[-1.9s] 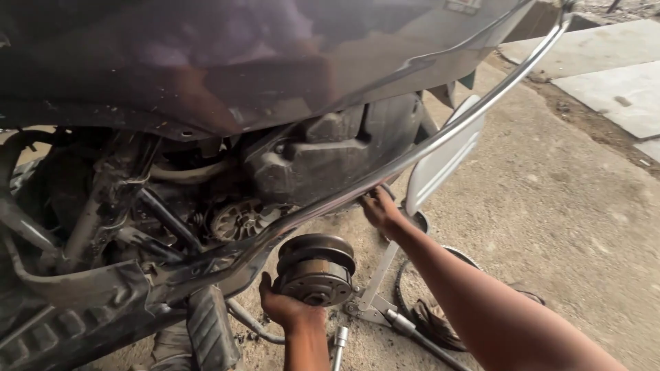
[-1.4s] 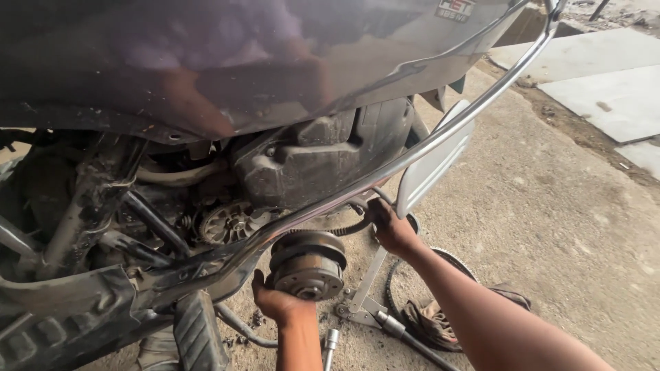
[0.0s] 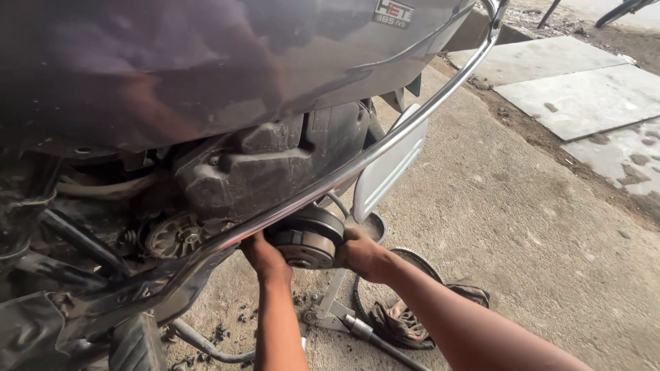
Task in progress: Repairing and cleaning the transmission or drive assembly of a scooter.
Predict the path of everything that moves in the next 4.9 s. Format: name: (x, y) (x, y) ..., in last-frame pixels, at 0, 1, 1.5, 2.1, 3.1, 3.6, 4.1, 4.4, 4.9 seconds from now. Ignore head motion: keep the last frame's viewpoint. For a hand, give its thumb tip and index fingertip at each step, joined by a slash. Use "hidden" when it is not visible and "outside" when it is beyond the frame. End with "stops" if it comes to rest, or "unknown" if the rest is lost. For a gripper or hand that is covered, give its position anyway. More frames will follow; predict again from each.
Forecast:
round metal clutch pulley assembly: (307, 238) (317, 235) (317, 225) (317, 236) (319, 231) (323, 223) (315, 225) stops
black toothed drive belt: (322, 217) (240, 242) (244, 247) (250, 245) (256, 243) (255, 237) (248, 238) stops
left hand: (250, 219)/(247, 216) (254, 232)/(271, 224) (270, 222)/(282, 222) (267, 216)/(280, 220) (269, 217)/(278, 232) (270, 212)/(278, 219) (251, 223)/(260, 223) stops
right hand: (333, 258)/(324, 243) (280, 269)/(260, 235) (306, 263)/(290, 239) (330, 239)/(341, 230) (335, 232)/(338, 215) (341, 229)/(345, 209) (330, 239)/(339, 216) (328, 236)/(339, 220) (348, 203)/(341, 206)

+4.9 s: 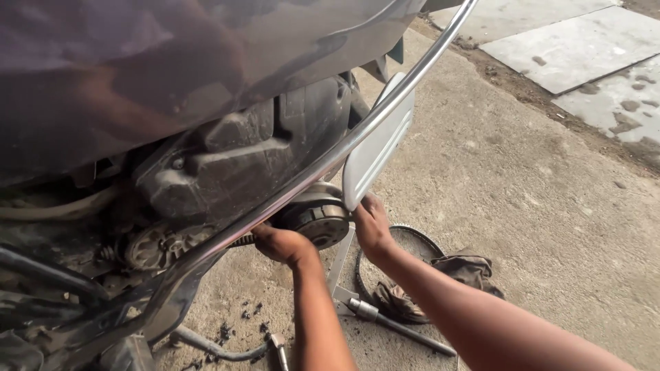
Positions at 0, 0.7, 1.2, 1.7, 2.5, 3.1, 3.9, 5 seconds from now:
round metal clutch pulley assembly: (318, 217) (323, 220) (322, 222) (334, 218) (332, 212) (326, 212) (324, 205) (335, 220)
black toothed drive belt: (243, 240) (253, 242) (260, 242) (231, 247) (277, 231) (271, 230) (277, 220) (292, 230)
left hand: (248, 227)/(260, 229) (259, 221)/(261, 222) (263, 223)/(267, 224) (286, 217)/(268, 219) (294, 207)/(290, 232) (320, 216)/(302, 221) (295, 207)/(304, 204) (312, 203)/(323, 211)
right hand: (348, 196)/(340, 199) (367, 187)/(361, 194) (360, 187)/(350, 188) (367, 198)/(364, 194) (362, 191)/(354, 172) (346, 174)/(346, 180) (364, 189)/(361, 174) (341, 199)/(340, 200)

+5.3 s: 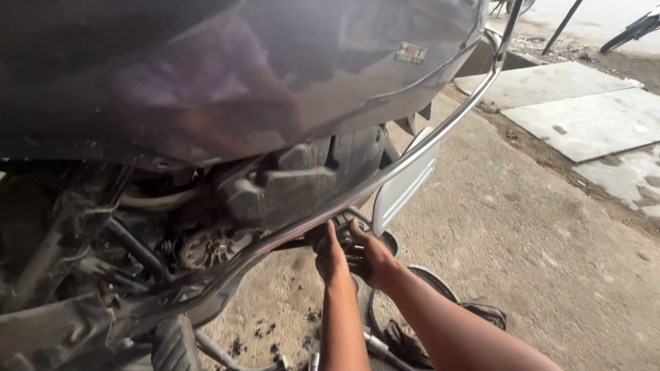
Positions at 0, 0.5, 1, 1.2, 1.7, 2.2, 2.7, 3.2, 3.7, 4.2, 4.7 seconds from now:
round metal clutch pulley assembly: (343, 238) (341, 237) (331, 239) (329, 239) (336, 241) (338, 237) (327, 237) (330, 240) (329, 234) (322, 238) (320, 217)
black toothed drive belt: (297, 244) (297, 244) (295, 245) (294, 245) (292, 246) (284, 250) (276, 255) (267, 260) (266, 255) (265, 250) (264, 245)
left hand: (329, 221)/(322, 228) (328, 228)/(333, 239) (295, 217)/(296, 226) (294, 216)/(290, 232) (317, 227)/(314, 246) (326, 223)/(321, 234) (296, 230)/(293, 244) (279, 223)/(267, 232) (260, 241)/(254, 250) (291, 253)/(299, 258) (299, 289)/(306, 286)
right hand: (354, 225)/(343, 241) (348, 217)/(335, 232) (329, 228)/(348, 228) (329, 226)/(342, 228) (341, 224)/(336, 237) (340, 219)/(340, 226) (319, 225)/(331, 223) (326, 218)/(320, 233) (316, 214)/(311, 221) (303, 246)/(317, 220) (363, 266)/(374, 243)

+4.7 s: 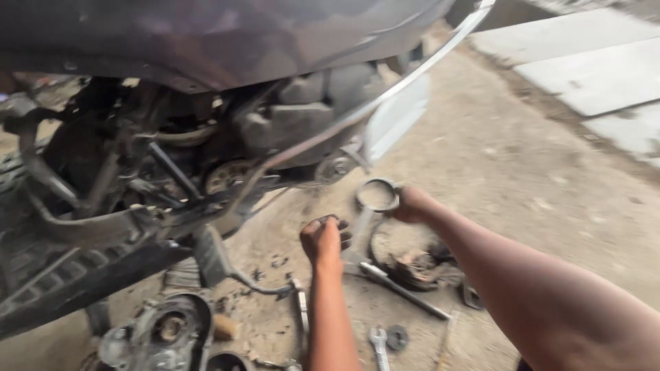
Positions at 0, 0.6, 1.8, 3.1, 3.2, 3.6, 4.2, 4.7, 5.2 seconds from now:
dirty brown rag: (428, 268) (428, 268) (428, 268) (428, 268) (428, 268) (456, 270) (389, 294) (380, 290) (399, 279)
left hand: (333, 218)/(338, 217) (378, 196)/(382, 201) (325, 325)/(322, 318) (336, 298)/(335, 299) (337, 304)/(335, 306) (351, 296)/(347, 297) (360, 264)/(352, 261) (357, 252)/(352, 250) (357, 266)/(348, 263)
right hand: (387, 210)/(397, 192) outside (413, 315)/(415, 313) (439, 226)/(439, 243) (445, 281)/(436, 275) (419, 258)/(415, 257) (423, 264)/(402, 241) (402, 279)/(380, 240) (371, 317)/(361, 270)

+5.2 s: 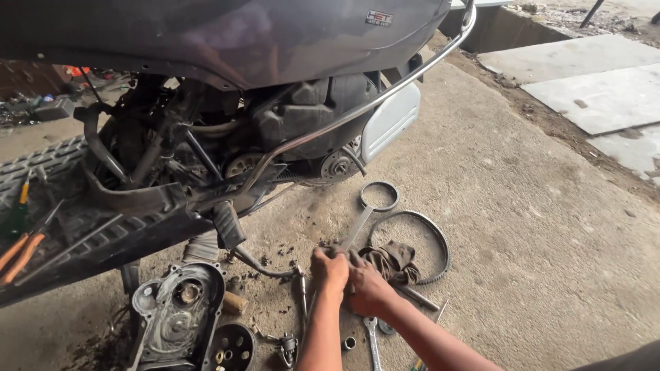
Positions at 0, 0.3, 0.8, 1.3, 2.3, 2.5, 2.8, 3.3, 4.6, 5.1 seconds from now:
dirty brown rag: (377, 266) (361, 277) (386, 257) (474, 149) (445, 241) stops
left hand: (337, 252)/(330, 251) (328, 244)/(320, 249) (359, 228)/(356, 221) (329, 244)/(331, 252) (366, 251)/(363, 248) (386, 231)/(383, 228) (411, 228)/(409, 229) (367, 255)/(358, 263) (316, 194)/(303, 198) (315, 295)/(303, 288)
right hand: (349, 297)/(341, 256) (350, 283)/(350, 256) (409, 244)/(405, 245) (493, 107)/(487, 112) (409, 148)/(448, 75) (415, 192)/(445, 122) (410, 177)/(437, 111) (412, 239)/(404, 234) (364, 192)/(364, 176) (376, 286)/(378, 291)

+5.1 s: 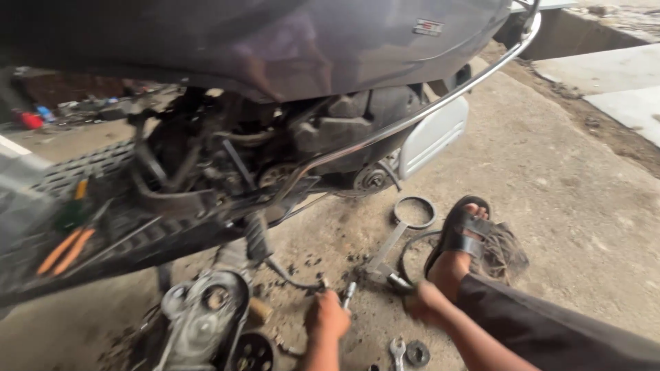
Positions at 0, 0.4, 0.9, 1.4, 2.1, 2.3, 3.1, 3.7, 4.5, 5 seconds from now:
dark metal clutch bell with holes: (255, 353) (255, 353) (255, 353) (255, 353) (265, 335) (267, 340) (315, 336) (312, 334) (365, 270) (381, 273)
green-handled screwdriver: (457, 367) (457, 367) (457, 367) (457, 367) (457, 367) (457, 367) (457, 367) (444, 368) (431, 250) (481, 265)
left hand: (346, 311)/(334, 303) (365, 339)/(354, 324) (350, 283)/(340, 272) (317, 314)/(313, 312) outside (263, 349)/outside (337, 362)/(321, 320) (340, 336)/(289, 325) (336, 251)/(351, 248) (367, 237)/(385, 250)
right hand: (409, 305)/(410, 310) (388, 337)/(386, 332) (394, 268)/(393, 271) (400, 292)/(394, 292) (391, 303)/(387, 301) (389, 302)/(385, 300) (398, 309)/(397, 307) (449, 352)/(461, 354) (410, 251)/(413, 249) (417, 252)/(429, 267)

